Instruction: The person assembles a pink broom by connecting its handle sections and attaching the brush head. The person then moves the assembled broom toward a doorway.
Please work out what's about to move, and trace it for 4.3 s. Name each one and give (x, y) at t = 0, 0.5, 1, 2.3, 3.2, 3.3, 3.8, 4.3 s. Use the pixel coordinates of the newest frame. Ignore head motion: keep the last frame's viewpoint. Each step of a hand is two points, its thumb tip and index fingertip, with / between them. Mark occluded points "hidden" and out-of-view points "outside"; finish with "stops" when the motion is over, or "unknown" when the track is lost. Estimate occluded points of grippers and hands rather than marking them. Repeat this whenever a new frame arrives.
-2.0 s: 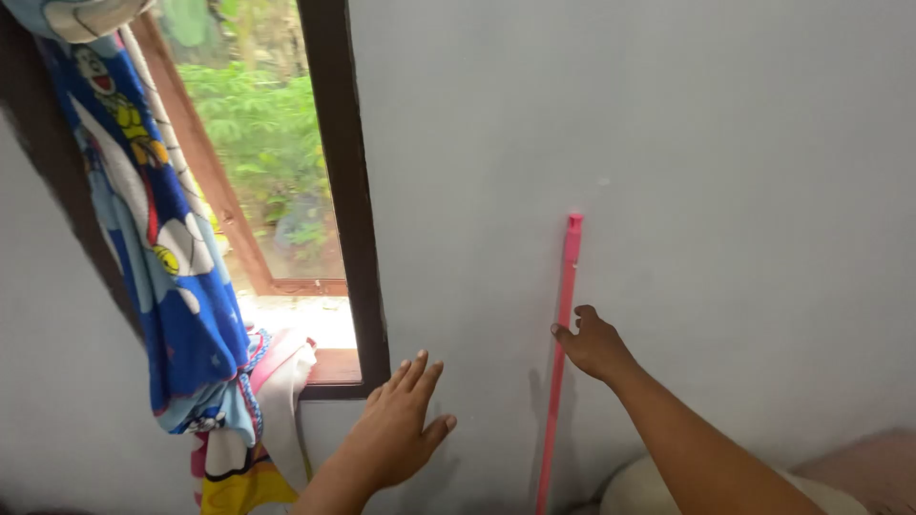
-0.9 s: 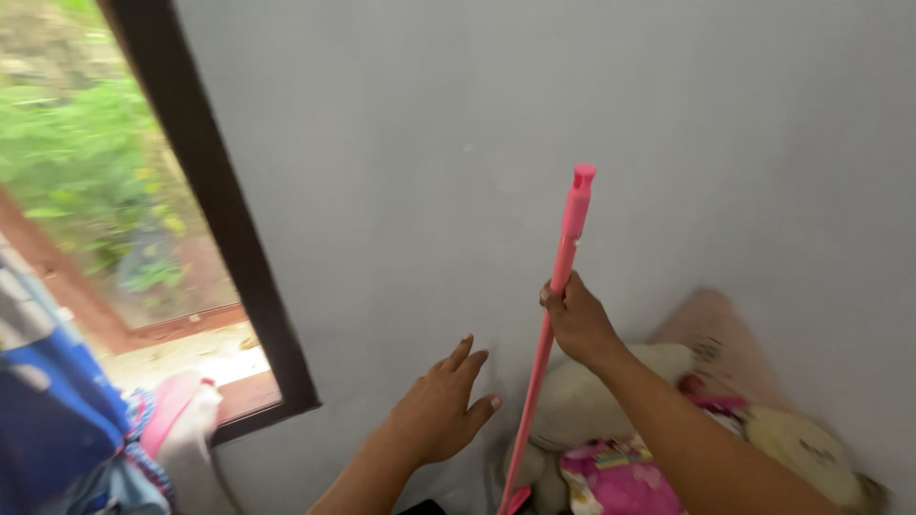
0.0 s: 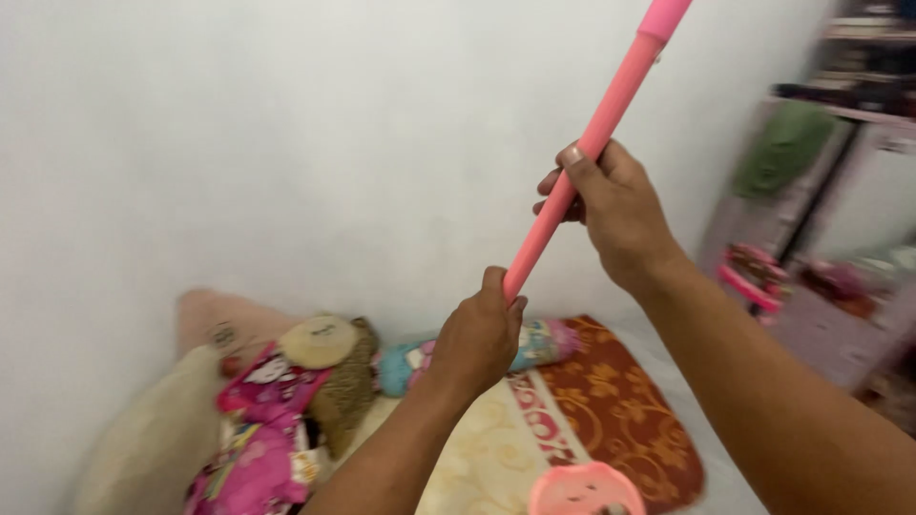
pink broom: (527, 260) outside outside outside (860, 174) (849, 172) (808, 174) (779, 185)
left hand: (522, 300)/(503, 288) outside outside outside (840, 204)/(830, 202) (831, 199)/(819, 199) (793, 197)/(785, 198) (765, 203)/(760, 205)
right hand: (573, 149)/(560, 165) outside outside outside outside/(908, 118) outside/(899, 122) (868, 116)/(859, 131) (831, 132)/(831, 146)

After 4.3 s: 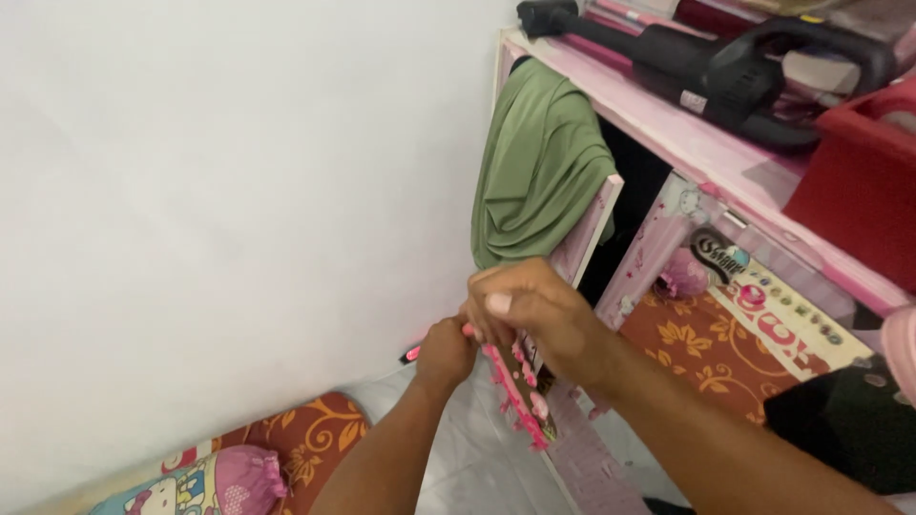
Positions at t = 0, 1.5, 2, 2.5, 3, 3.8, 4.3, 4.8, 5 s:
pink broom: (469, 330) (482, 335) (458, 294) (454, 258) (455, 250) (489, 277) (501, 337) (501, 406) (533, 468)
left hand: (477, 328)/(473, 324) (496, 355)/(492, 342) (461, 309)/(455, 304) (468, 263)/(460, 263) (469, 256)/(460, 258) (497, 282)/(496, 274) (509, 364)/(498, 326) (518, 414)/(503, 384) (546, 453)/(526, 423)
right hand: (496, 301)/(515, 341) (460, 238)/(490, 274) (498, 147)/(429, 198) (530, 268)/(535, 224) (547, 269)/(530, 218) (506, 214)/(497, 240) (523, 280)/(524, 325) (507, 369)/(511, 412) (553, 418)/(555, 471)

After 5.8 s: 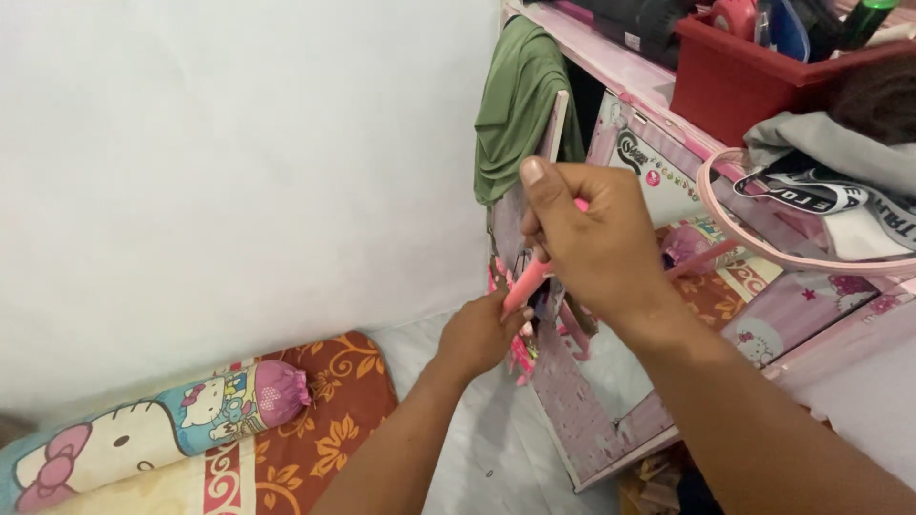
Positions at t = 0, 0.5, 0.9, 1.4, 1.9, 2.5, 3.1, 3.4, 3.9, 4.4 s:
pink broom: (518, 295) (498, 294) (482, 300) (469, 324) (509, 300) (442, 297) (408, 312) (423, 293) (399, 252) (368, 304)
left hand: (531, 313)/(511, 313) (513, 313)/(501, 282) (509, 317)/(516, 303) (499, 325)/(511, 314) (531, 314)/(538, 308) (468, 293)/(470, 275) (430, 316)/(429, 304) (448, 302)/(442, 303) (433, 262)/(424, 266) (404, 309)/(406, 293)
right hand: (531, 164)/(534, 232) (493, 270)/(499, 294) (478, 276)/(481, 300) (449, 254)/(469, 282) (470, 191)/(503, 238) (407, 263)/(447, 289) (368, 268)/(403, 284) (368, 207)/(402, 233) (325, 165)/(377, 203) (335, 276)/(366, 294)

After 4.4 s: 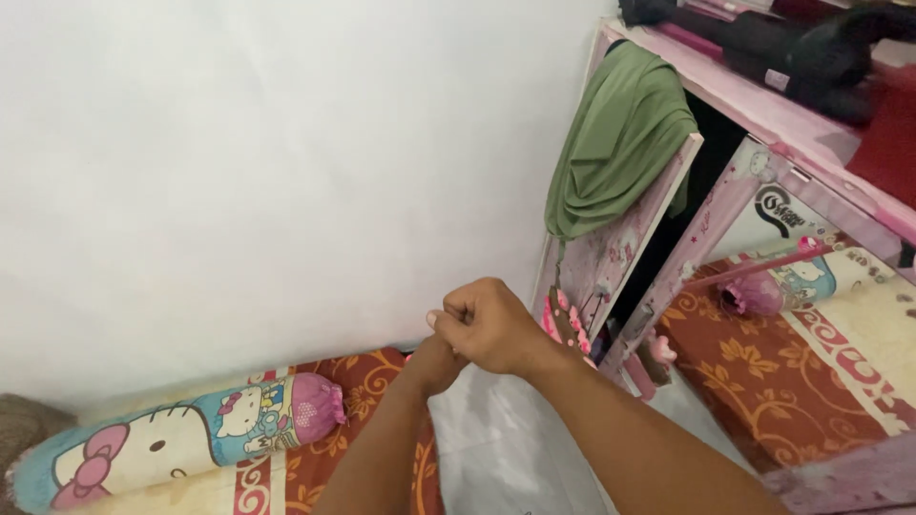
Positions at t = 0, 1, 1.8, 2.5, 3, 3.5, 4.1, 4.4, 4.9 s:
pink broom: (451, 343) (456, 358) (553, 355) (494, 322) (458, 349) (477, 354) (548, 442) outside (581, 441)
left hand: (480, 346)/(481, 327) (478, 354)/(485, 334) (563, 369)/(547, 365) (505, 323)/(503, 311) (470, 362)/(467, 344) (478, 374)/(481, 348) (543, 441)/(532, 428) (590, 506)/(578, 500) (570, 418)/(561, 408)
right hand: (432, 318)/(466, 341) (434, 328)/(469, 348) (505, 234)/(558, 260) (478, 283)/(492, 311) (452, 339)/(473, 353) (477, 330)/(498, 355) (551, 395)/(584, 427) (607, 452)/(656, 498) (619, 422)/(645, 455)

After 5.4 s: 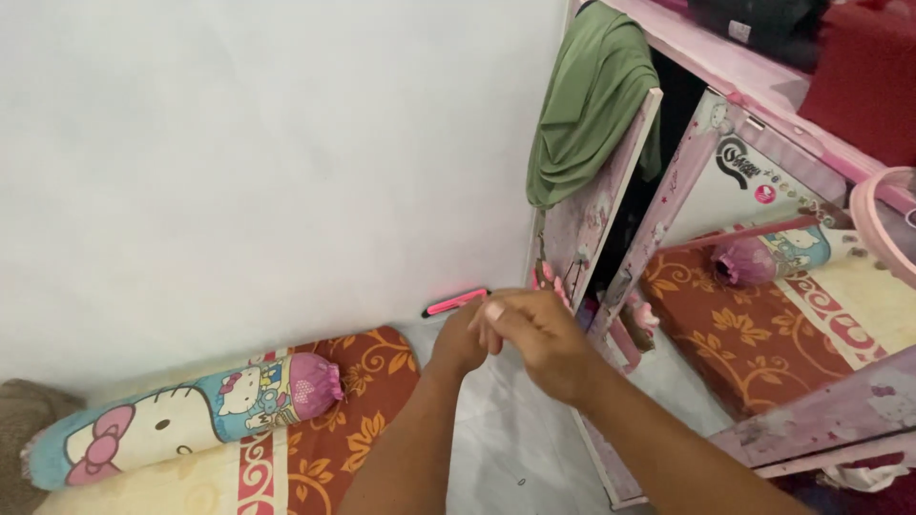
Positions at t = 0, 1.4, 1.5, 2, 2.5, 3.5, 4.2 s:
pink broom: (477, 320) (609, 346) (607, 324) (547, 311) (554, 331) (634, 389) outside
left hand: (495, 316)/(497, 303) (614, 355)/(593, 345) (606, 336)/(590, 324) (563, 331)/(545, 305) (566, 341)/(565, 319) (624, 390)/(618, 353) outside
right hand: (499, 306)/(502, 346) (679, 217)/(701, 296) (675, 220)/(690, 299) (566, 314)/(575, 344) (579, 284)/(573, 313) (677, 329)/(716, 392) outside

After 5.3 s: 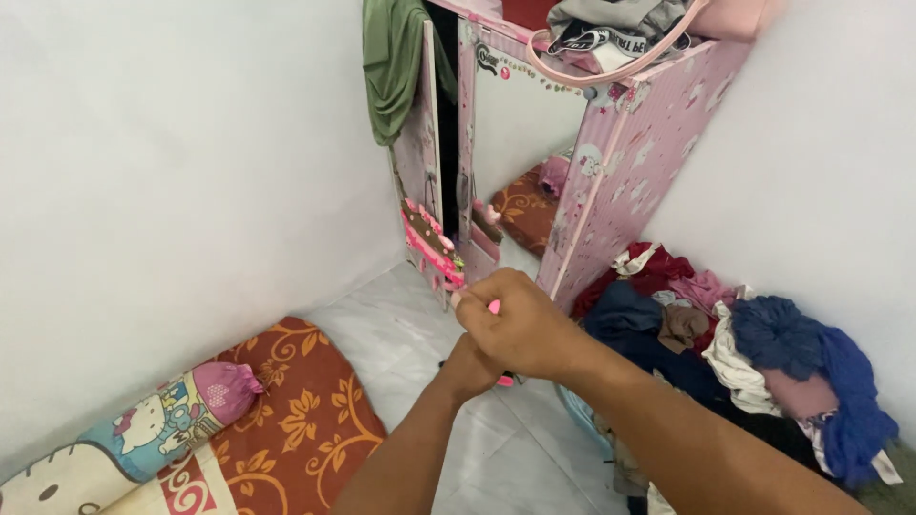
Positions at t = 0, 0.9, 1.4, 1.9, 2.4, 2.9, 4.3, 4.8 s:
pink broom: (484, 343) (488, 307) (485, 270) (482, 310) (507, 305) (520, 312) (698, 343) (566, 337)
left hand: (515, 342)/(516, 337) (518, 311)/(521, 301) (505, 275)/(496, 281) (515, 311)/(517, 293) (537, 313)/(538, 301) (546, 322)/(553, 310) (684, 361)/(673, 365) (608, 349)/(613, 329)
right hand: (461, 305)/(493, 331) (446, 239)/(470, 279) (454, 205)/(476, 241) (466, 277)/(497, 291) (488, 240)/(505, 271) (496, 248)/(530, 270) (765, 257)/(779, 316) (546, 269)/(583, 303)

